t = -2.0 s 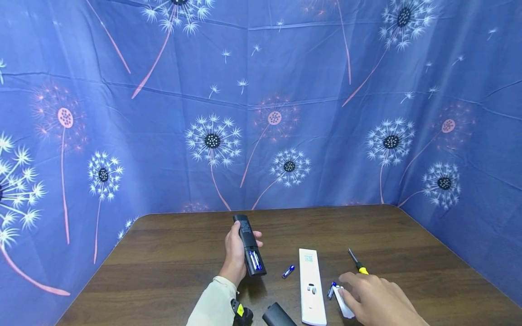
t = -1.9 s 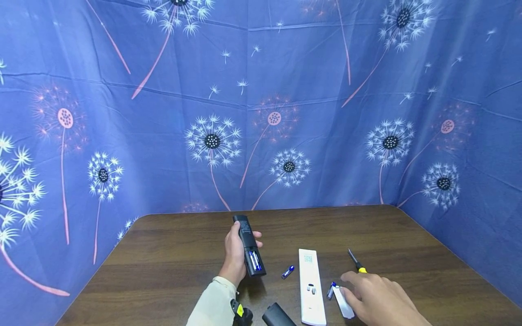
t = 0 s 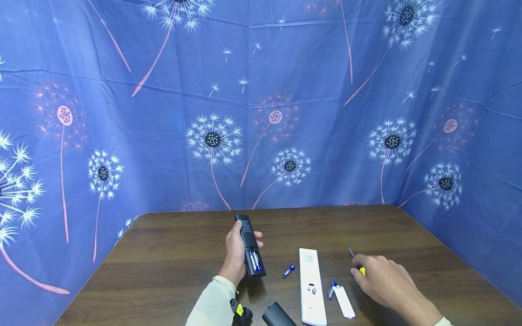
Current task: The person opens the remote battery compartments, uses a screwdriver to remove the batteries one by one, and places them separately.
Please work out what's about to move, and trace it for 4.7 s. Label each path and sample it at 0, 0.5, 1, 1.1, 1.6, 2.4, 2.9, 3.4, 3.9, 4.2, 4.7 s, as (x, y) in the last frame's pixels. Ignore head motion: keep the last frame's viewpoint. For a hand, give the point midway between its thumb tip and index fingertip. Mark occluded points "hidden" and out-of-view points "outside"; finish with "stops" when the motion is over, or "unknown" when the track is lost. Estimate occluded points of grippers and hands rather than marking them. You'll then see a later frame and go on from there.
yellow-handled screwdriver: (362, 270) (362, 270) (363, 269) (363, 269) (358, 268) (354, 264) (352, 263) (350, 264) (347, 264) (345, 264) (337, 266)
left hand: (246, 223) (249, 223) (252, 224) stops
right hand: (360, 272) (365, 270) (364, 268) (363, 269) (363, 271) (368, 272) (363, 265) (357, 264) (352, 265) (348, 265) (338, 269)

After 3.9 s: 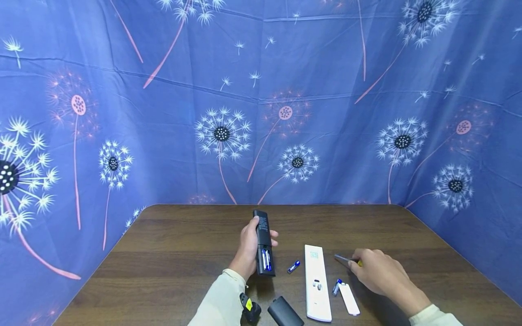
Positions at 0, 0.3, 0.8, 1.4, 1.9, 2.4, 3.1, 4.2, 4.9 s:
yellow-handled screwdriver: (360, 264) (357, 264) (350, 266) (337, 269) (321, 275) (307, 280) (300, 276) stops
left hand: (264, 219) (264, 220) (264, 220) (264, 220) (265, 220) (265, 220) (263, 219) (274, 223) (270, 224)
right hand: (358, 264) (355, 263) (345, 267) (331, 271) (314, 278) (301, 282) (296, 281) stops

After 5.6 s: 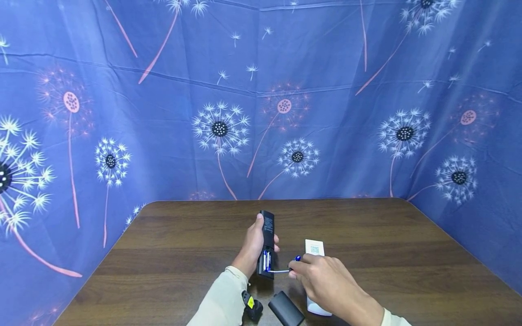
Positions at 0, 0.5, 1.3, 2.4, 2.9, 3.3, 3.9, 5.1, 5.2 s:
yellow-handled screwdriver: (297, 271) (298, 271) (300, 271) (299, 274) (299, 273) (299, 272) (302, 276) (303, 281) (304, 280)
blue and silver battery: (268, 262) (268, 261) (268, 262) (270, 263) (270, 261) (269, 260) (269, 263) (283, 271) (288, 269)

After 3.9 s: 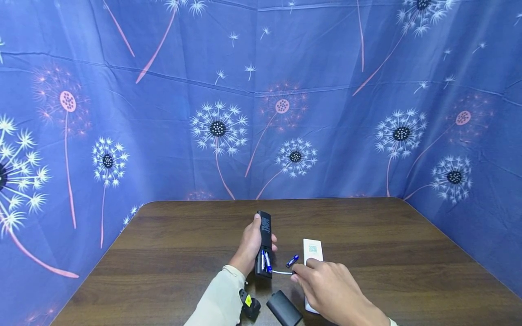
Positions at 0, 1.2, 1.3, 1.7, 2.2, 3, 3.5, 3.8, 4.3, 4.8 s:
yellow-handled screwdriver: (300, 275) (301, 280) (302, 279) (302, 273) (299, 265) (296, 264) (294, 263) stops
blue and silver battery: (268, 263) (281, 270) (287, 268) stops
left hand: (266, 221) (271, 223) (271, 223) (274, 224) (274, 224) (277, 225) stops
right hand: (298, 279) (296, 283) (297, 282) (298, 276) (298, 273) (295, 271) (293, 269) (293, 263) (293, 262) (291, 266)

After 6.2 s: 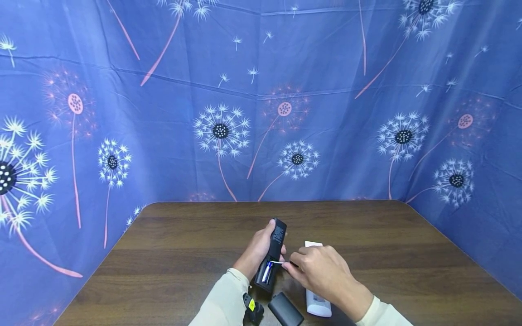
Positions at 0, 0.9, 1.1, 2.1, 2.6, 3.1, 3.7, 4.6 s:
yellow-handled screwdriver: (297, 264) (299, 266) (301, 267) (312, 272) (311, 271) (308, 275) (317, 268) (334, 249)
blue and silver battery: (267, 272) (268, 272) (268, 272) (276, 281) (281, 288) stops
left hand: (283, 228) (282, 229) (282, 230) (271, 228) stops
right hand: (296, 270) (300, 273) (300, 273) (308, 278) (305, 276) (301, 279) (308, 271) (325, 250)

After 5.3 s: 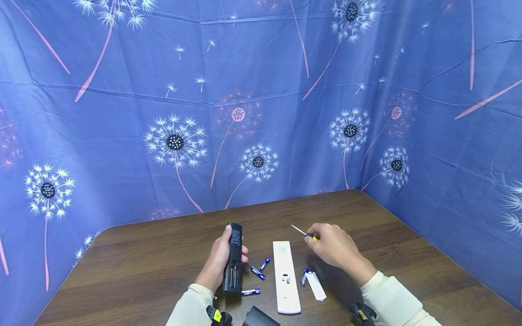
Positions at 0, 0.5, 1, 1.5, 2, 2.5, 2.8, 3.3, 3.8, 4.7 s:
yellow-handled screwdriver: (316, 239) (321, 237) (319, 242) (323, 252) (326, 253) (325, 257) (317, 256) stops
right hand: (313, 240) (319, 243) (325, 245) (329, 253) (332, 256) (333, 255) (334, 255) (332, 252) (326, 255) (296, 279)

